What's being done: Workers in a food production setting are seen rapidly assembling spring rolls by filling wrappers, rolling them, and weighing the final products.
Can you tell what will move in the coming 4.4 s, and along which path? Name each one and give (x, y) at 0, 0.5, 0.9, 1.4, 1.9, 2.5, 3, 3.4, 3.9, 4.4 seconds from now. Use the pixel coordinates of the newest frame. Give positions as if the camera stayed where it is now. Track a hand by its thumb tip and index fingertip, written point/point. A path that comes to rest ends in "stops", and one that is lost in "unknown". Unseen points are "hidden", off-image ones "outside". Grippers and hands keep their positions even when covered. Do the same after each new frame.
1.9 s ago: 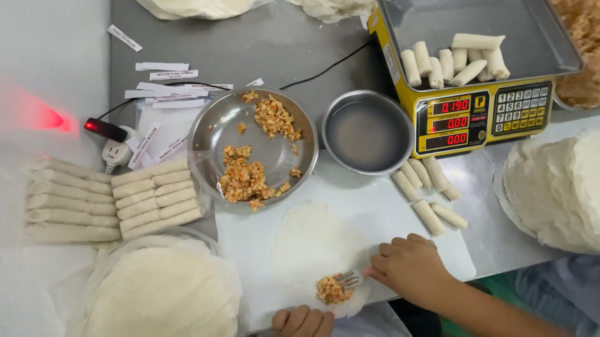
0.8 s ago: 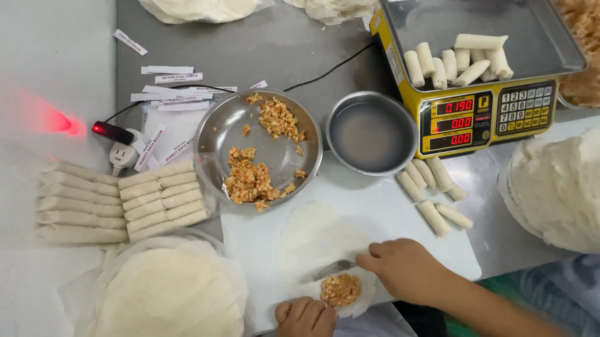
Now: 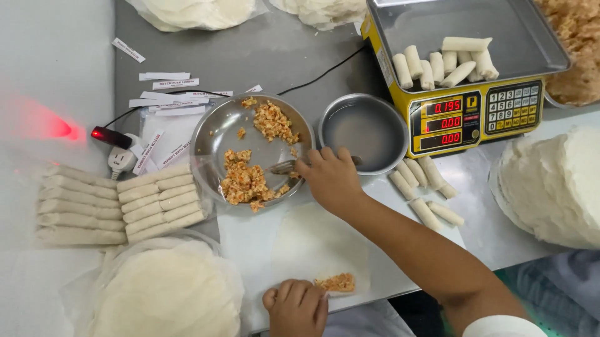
spring roll wrapper / filled roll: (321, 253) (315, 248) (317, 254) (321, 259) (321, 253) (323, 250) (321, 243) (318, 239) (318, 243) (319, 244)
left hand: (321, 293)/(321, 298) (329, 276)/(317, 256) (328, 294)/(326, 286) (317, 285)/(308, 281) (311, 289)/(308, 279) (317, 284)/(323, 279) (322, 287)/(331, 275) (325, 284)/(332, 277) (325, 281)/(326, 284) (325, 278)/(328, 264)
right hand: (322, 175)/(302, 164) (335, 269)/(322, 255) (343, 291)/(336, 285) (347, 275)/(345, 262) (355, 289)/(344, 258) (371, 269)/(364, 271) (350, 276)/(341, 273) (342, 283)/(327, 269) (327, 237)/(317, 207) (316, 228)/(300, 205)

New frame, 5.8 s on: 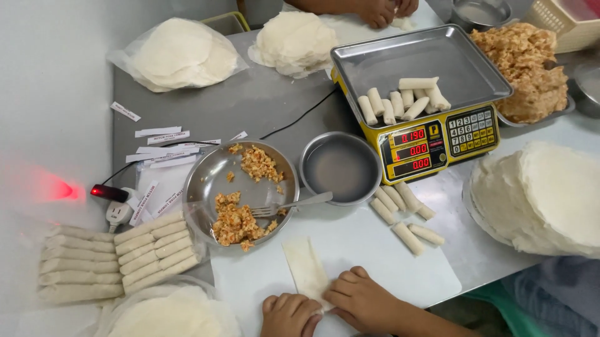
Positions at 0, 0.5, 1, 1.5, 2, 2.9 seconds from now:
spring roll wrapper / filled roll: (308, 274) (306, 269) (302, 262) (302, 261) (301, 259) (294, 247)
left hand: (319, 313)/(317, 308) (313, 291)/(311, 288) (297, 283)/(301, 276) (300, 287)/(302, 271) (293, 271)/(298, 263) (284, 249)/(277, 244)
right hand: (329, 309)/(326, 301) (324, 292)/(319, 288) (318, 275)/(316, 275) (314, 275)/(313, 268) (312, 261)/(309, 258) (302, 235)/(305, 233)

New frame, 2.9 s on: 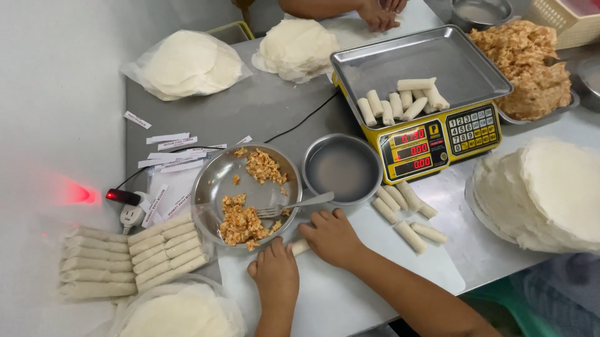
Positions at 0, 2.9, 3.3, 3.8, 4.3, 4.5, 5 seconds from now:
spring roll wrapper / filled roll: (299, 246) (394, 102) stops
thin round spring roll wrapper: hidden (254, 327) (320, 290) (336, 314) (332, 331) (331, 335) outside
left hand: (290, 248)/(283, 243) outside/(260, 326) (293, 288)/(284, 298) (298, 312)/(298, 314) outside/(318, 336) (310, 329)/outside outside/(329, 336)
right hand: (307, 235)/(310, 233) (349, 306)/(321, 273) (359, 282)/(360, 281) (353, 288)/(352, 288) (353, 317)/(350, 299) (362, 308)/(363, 308) (361, 324)/(357, 322)

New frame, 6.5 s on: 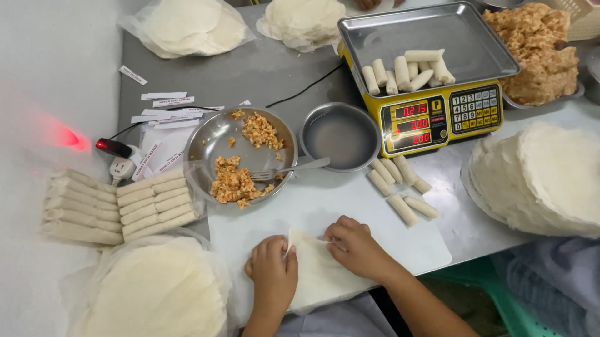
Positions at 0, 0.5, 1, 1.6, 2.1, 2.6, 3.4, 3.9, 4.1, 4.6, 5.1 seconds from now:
thin round spring roll wrapper: (321, 271) (321, 278) (336, 304) (344, 307) (343, 305) (341, 333) (347, 329) (346, 319) (343, 307) (344, 300) (336, 307)
left hand: (292, 250)/(289, 251) (297, 269)/(286, 273) (325, 306)/(318, 310) (334, 328)/(344, 336) (342, 325)/(347, 335) (338, 336)/outside (338, 335)/(343, 324) (329, 314)/(330, 315) (321, 314)/(319, 309) (325, 308)/(323, 311) (339, 313)/(332, 318)
right hand: (331, 246)/(328, 244) (361, 259)/(359, 261) (366, 313)/(362, 296) outside/(350, 336) outside (391, 333)/(389, 335) (369, 323)/(356, 310) (367, 314)/(362, 315) (372, 300)/(368, 303) (379, 283)/(373, 296) (345, 307)/(346, 307)

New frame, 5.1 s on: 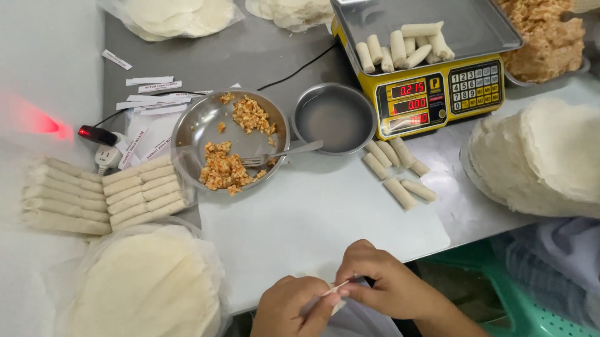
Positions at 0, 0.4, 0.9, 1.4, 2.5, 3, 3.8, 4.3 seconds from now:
thin round spring roll wrapper: (330, 291) (342, 296) (338, 290) (351, 265) (341, 281) (378, 246) (330, 239) (318, 240)
left hand: (333, 297)/(327, 302) (328, 296)/(316, 306) (324, 287)/(318, 297) (343, 275)/(335, 282) (326, 288)/(319, 298) (341, 253)/(339, 257) (305, 244)/(291, 215) (302, 246)/(285, 213)
right hand: (339, 291)/(340, 291) (354, 277)/(356, 282) (364, 297)/(343, 282) (361, 276)/(352, 252) (361, 267)/(350, 274) (406, 209)/(392, 205) (339, 149)/(337, 136) (304, 224)/(295, 199)

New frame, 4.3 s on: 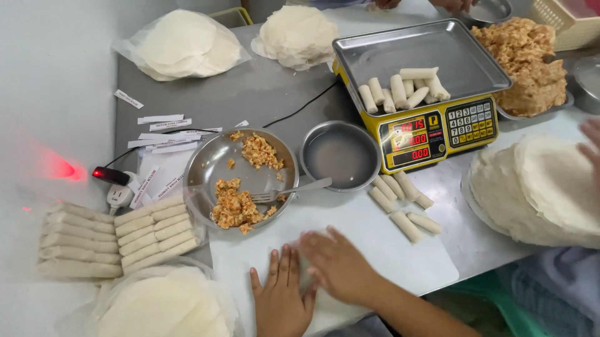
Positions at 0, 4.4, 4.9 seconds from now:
metal fork: (291, 190) (360, 299) (362, 305)
right hand: (314, 261)/(304, 235) (375, 308)/(363, 296) (370, 304)/(384, 303)

